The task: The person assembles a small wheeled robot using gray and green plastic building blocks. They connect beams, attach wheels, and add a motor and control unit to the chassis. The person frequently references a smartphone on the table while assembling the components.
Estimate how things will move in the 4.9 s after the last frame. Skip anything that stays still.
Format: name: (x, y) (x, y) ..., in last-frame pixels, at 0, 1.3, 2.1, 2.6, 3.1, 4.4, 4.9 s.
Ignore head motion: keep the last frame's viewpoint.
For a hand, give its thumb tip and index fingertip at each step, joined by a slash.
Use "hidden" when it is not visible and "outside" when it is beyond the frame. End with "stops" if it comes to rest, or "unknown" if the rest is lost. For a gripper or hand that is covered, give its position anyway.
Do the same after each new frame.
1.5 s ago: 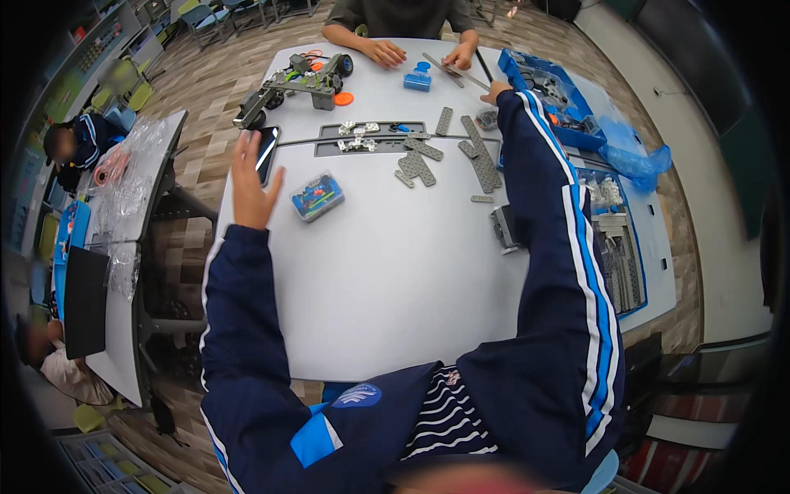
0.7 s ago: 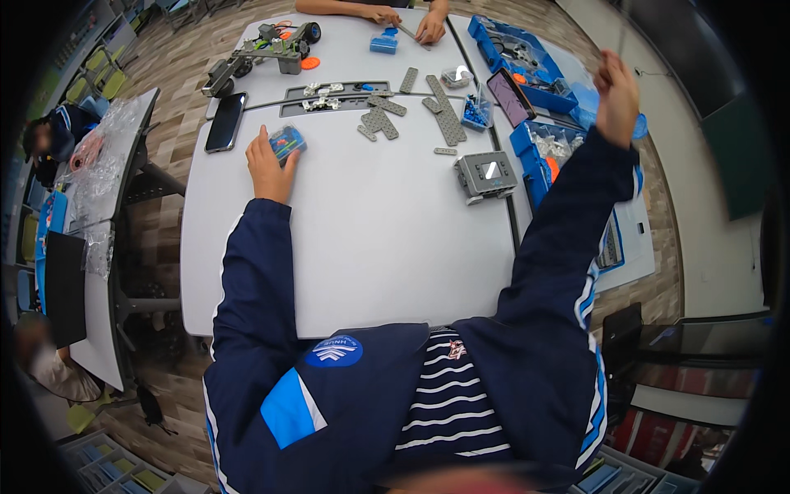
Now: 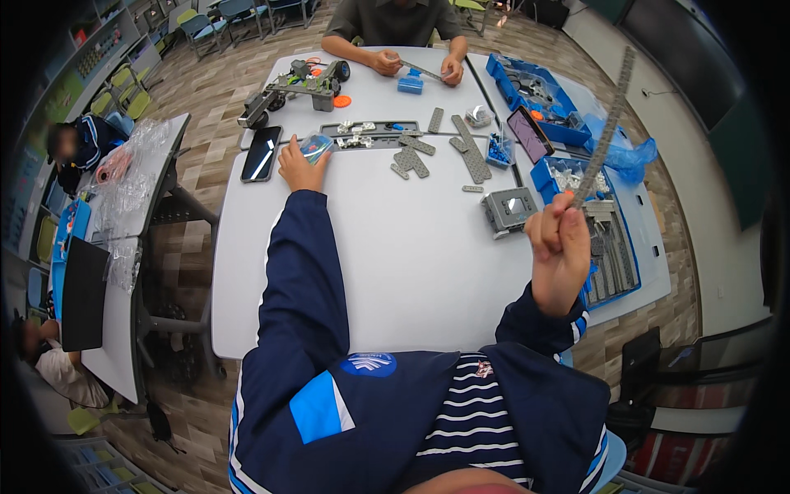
long gray perforated beam: (606, 133) (399, 202) (400, 198) (397, 201) (412, 200) (449, 213) (450, 211)
left hand: (328, 155)/(294, 136) (400, 211)/(421, 230) (401, 212)/(421, 232) (396, 212)/(418, 230) (410, 229)/(423, 242) (382, 185)/(384, 182) (371, 171)/(371, 165)
right hand: (567, 207)/(546, 210) (531, 148)/(535, 145) (540, 139)/(543, 129) (538, 144)/(544, 130) (537, 137)/(546, 128) (453, 202)/(445, 226) (450, 202)/(443, 223)

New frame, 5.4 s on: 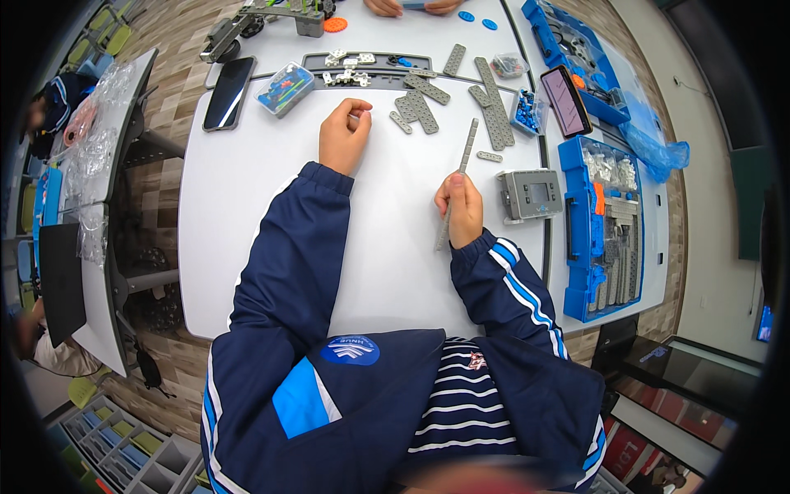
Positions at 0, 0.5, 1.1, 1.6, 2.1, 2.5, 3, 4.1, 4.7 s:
long gray perforated beam: (458, 183) (465, 190) (459, 182) (537, 193) (468, 182) (468, 182) (466, 180) (460, 179) (459, 179)
left hand: (366, 116)/(367, 108) (351, 44)/(330, 18) (362, 78)/(344, 45) (361, 75)/(349, 53) (361, 75)/(351, 55) (362, 75)/(352, 56) (347, 68)/(345, 57) (373, 56)/(362, 46) (378, 53)/(373, 44)
right hand: (458, 172)/(444, 194) (466, 180)/(448, 196) (455, 179)/(439, 193) (567, 178)/(526, 180) (475, 173)/(446, 175) (474, 170)/(444, 175) (474, 167)/(444, 176) (463, 167)/(437, 181) (463, 167)/(438, 180)

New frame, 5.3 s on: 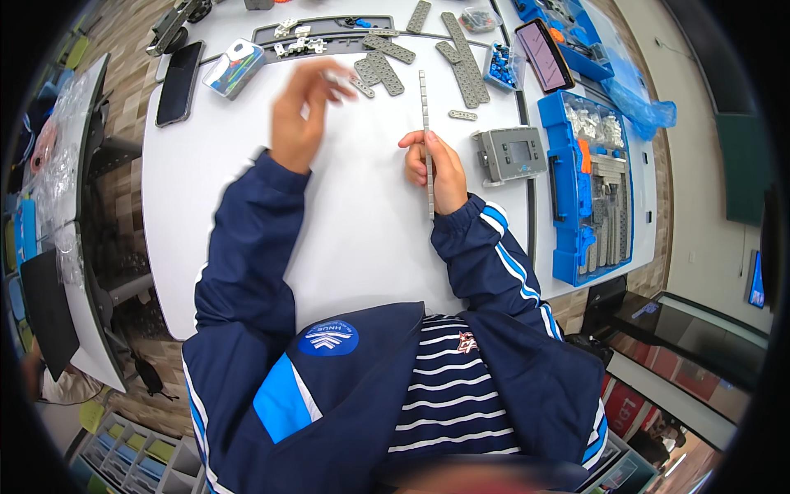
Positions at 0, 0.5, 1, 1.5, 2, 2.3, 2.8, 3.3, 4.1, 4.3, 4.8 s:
long gray perforated beam: (427, 144) (404, 141) (393, 151) (395, 155) (393, 155) (394, 155) (393, 155) (394, 155) (395, 156) (394, 156) (384, 138)
small white connector piece: (339, 82) (387, 117) (378, 116) (387, 114) (386, 114) (387, 115) (386, 115) (388, 116) (390, 117) (389, 117) (366, 108)
left hand: (323, 71)/(340, 57) (390, 136)/(392, 118) (393, 130)/(389, 117) (398, 134)/(397, 120) (396, 134)/(397, 120) (397, 134)/(397, 120) (396, 134)/(397, 120) (397, 134)/(398, 120) (400, 135)/(399, 121) (400, 135)/(399, 122) (381, 114)/(377, 107)
right hand: (429, 131)/(400, 147) (410, 144)/(388, 158) (535, 84)/(534, 87) (549, 63)/(566, 64) (547, 67)/(568, 62) (547, 70)/(566, 63) (549, 69)/(566, 62) (545, 41)/(548, 32) (540, 50)/(536, 31) (540, 49)/(536, 31) (397, 160)/(404, 138)

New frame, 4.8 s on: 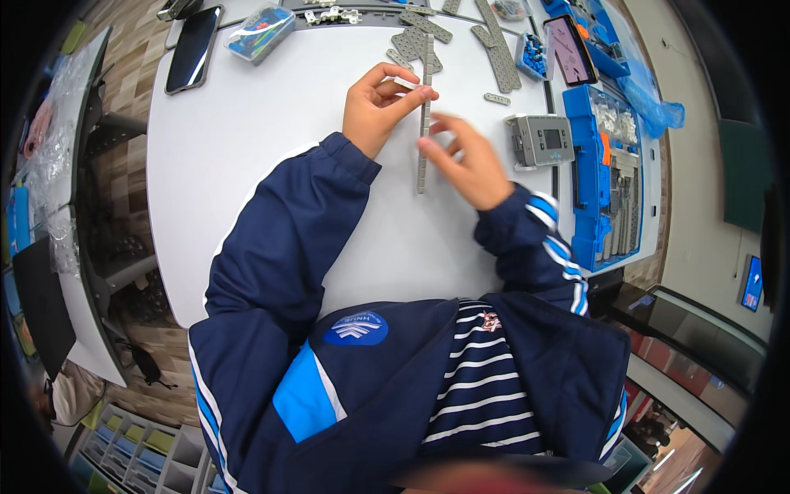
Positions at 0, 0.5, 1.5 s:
long gray perforated beam: (425, 115) (439, 135) (437, 168)
small white connector piece: (405, 83) (387, 58) (357, 70)
left hand: (424, 90)/(419, 83) (386, 67)/(376, 54) (367, 17)/(365, 7)
right hand: (435, 138)/(441, 117) (426, 154)/(441, 105) (430, 181)/(429, 141)

